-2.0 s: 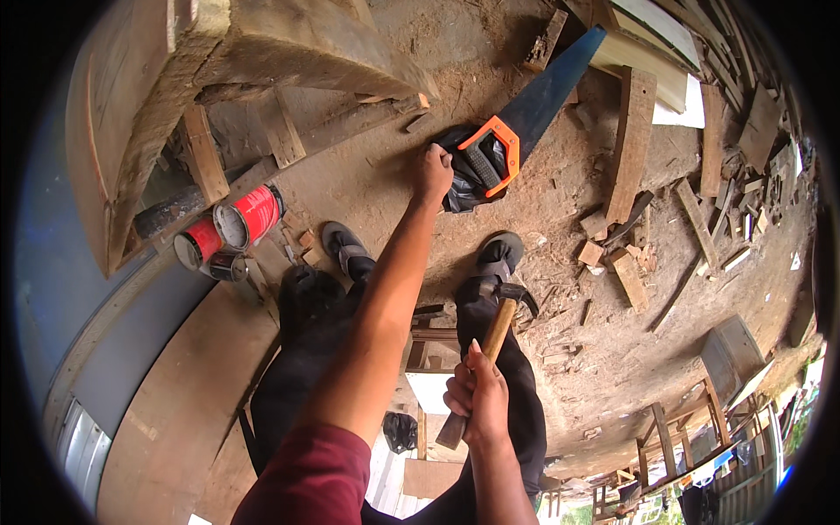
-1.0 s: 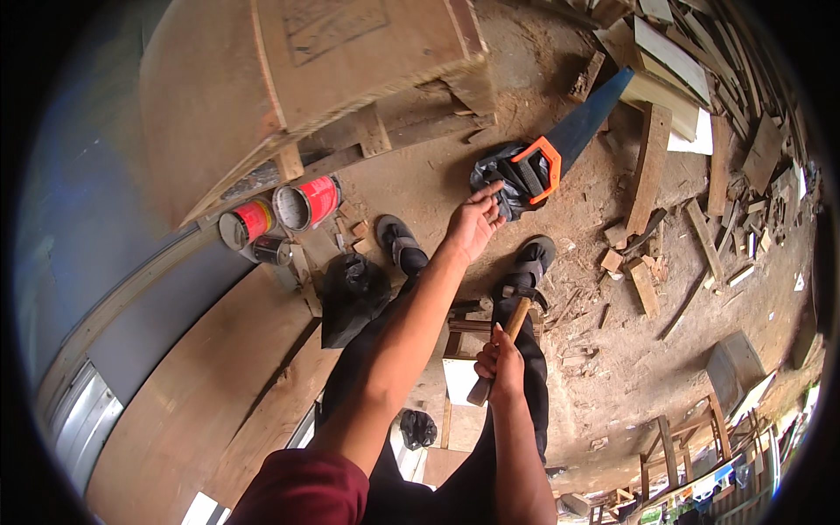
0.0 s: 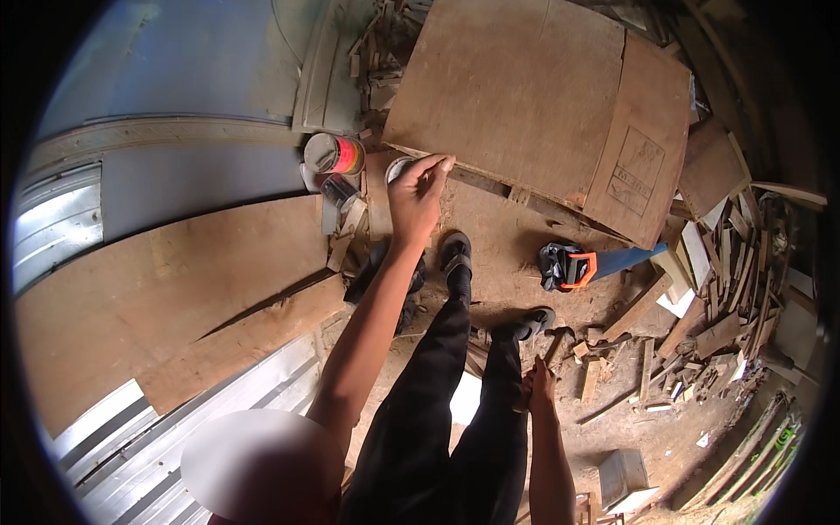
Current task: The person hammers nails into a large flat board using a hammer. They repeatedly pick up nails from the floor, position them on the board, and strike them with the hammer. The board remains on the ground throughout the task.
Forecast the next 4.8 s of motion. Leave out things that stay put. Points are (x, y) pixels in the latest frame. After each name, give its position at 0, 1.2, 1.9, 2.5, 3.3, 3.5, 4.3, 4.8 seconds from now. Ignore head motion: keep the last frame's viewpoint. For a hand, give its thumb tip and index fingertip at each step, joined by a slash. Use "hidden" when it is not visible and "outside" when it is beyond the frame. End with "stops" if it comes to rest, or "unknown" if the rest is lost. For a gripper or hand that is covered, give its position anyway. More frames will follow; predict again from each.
claw hammer with wooden handle: (551, 353) (562, 254) (513, 187) (506, 193) (525, 218) (525, 220) (514, 211) (522, 278)
small metal nail: (480, 136) (484, 160) (495, 162) (498, 162) hidden hidden hidden hidden
left hand: (451, 165)/(450, 160) (484, 159)/(479, 156) (488, 161)/(485, 157) (495, 165)/(489, 162) (468, 171)/(473, 162) (447, 142)/(450, 118) (456, 110)/(441, 77) (452, 109)/(438, 77)
right hand: (537, 356)/(536, 368) (540, 288)/(524, 309) (506, 219)/(519, 239) (498, 226)/(512, 242) (509, 245)/(518, 254) (512, 252)/(520, 266) (501, 238)/(498, 257) (484, 294)/(479, 275)

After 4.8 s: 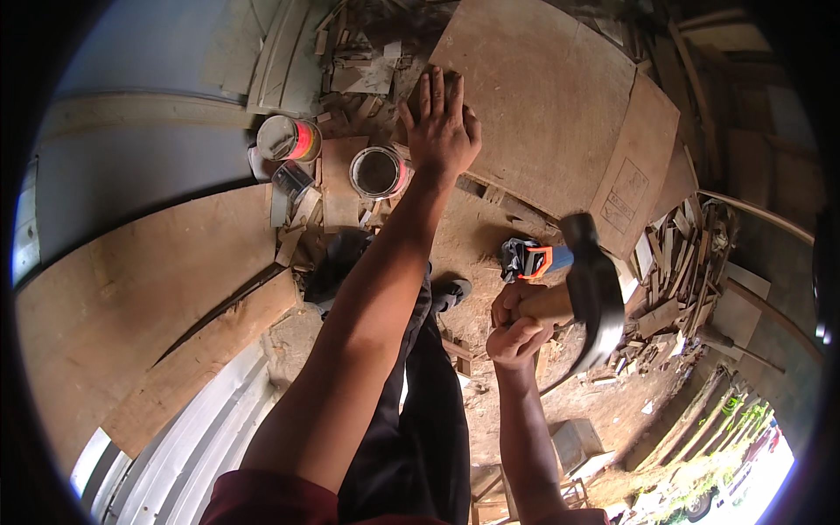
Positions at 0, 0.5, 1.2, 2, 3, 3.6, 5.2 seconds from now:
claw hammer with wooden handle: (558, 302) (511, 228) (519, 227) (524, 248) (507, 250) (503, 319) (552, 335)
left hand: (466, 113)/(457, 76) (472, 113)/(463, 75) (466, 109)/(460, 75) (469, 110)/(462, 77) (463, 111)/(456, 79) (456, 111)/(452, 78) (504, 243)/(503, 243)
right hand: (532, 319)/(507, 293) (505, 246)/(502, 262) (513, 256)/(503, 267) (505, 255)/(506, 260) (494, 259)/(493, 269) (488, 326)/(488, 343) (547, 341)/(537, 351)

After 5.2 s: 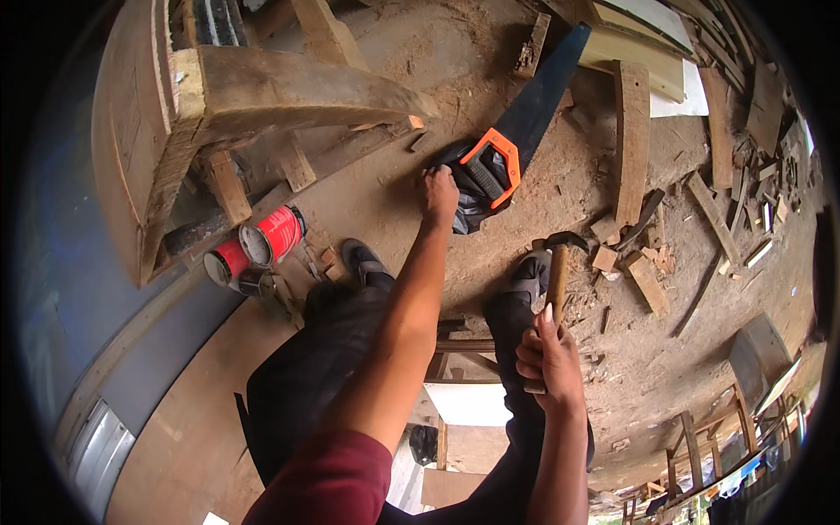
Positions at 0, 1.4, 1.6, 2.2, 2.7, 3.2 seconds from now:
claw hammer with wooden handle: (556, 286) (548, 347) (552, 352) (204, 330) hidden outside
small metal nail: hidden (224, 298) (181, 278) (119, 272) (95, 148) (114, 87)
left hand: (449, 174)/(447, 174) (223, 302)/(221, 289) (173, 283)/(184, 268) (114, 277)/(122, 265) (90, 151)/(100, 145) (113, 90)/(115, 91)
right hand: (542, 311)/(540, 334) (525, 371)/(545, 400) (523, 370)/(530, 402) (218, 388)/(262, 410) (87, 107)/(109, 108) (140, 44)/(163, 49)

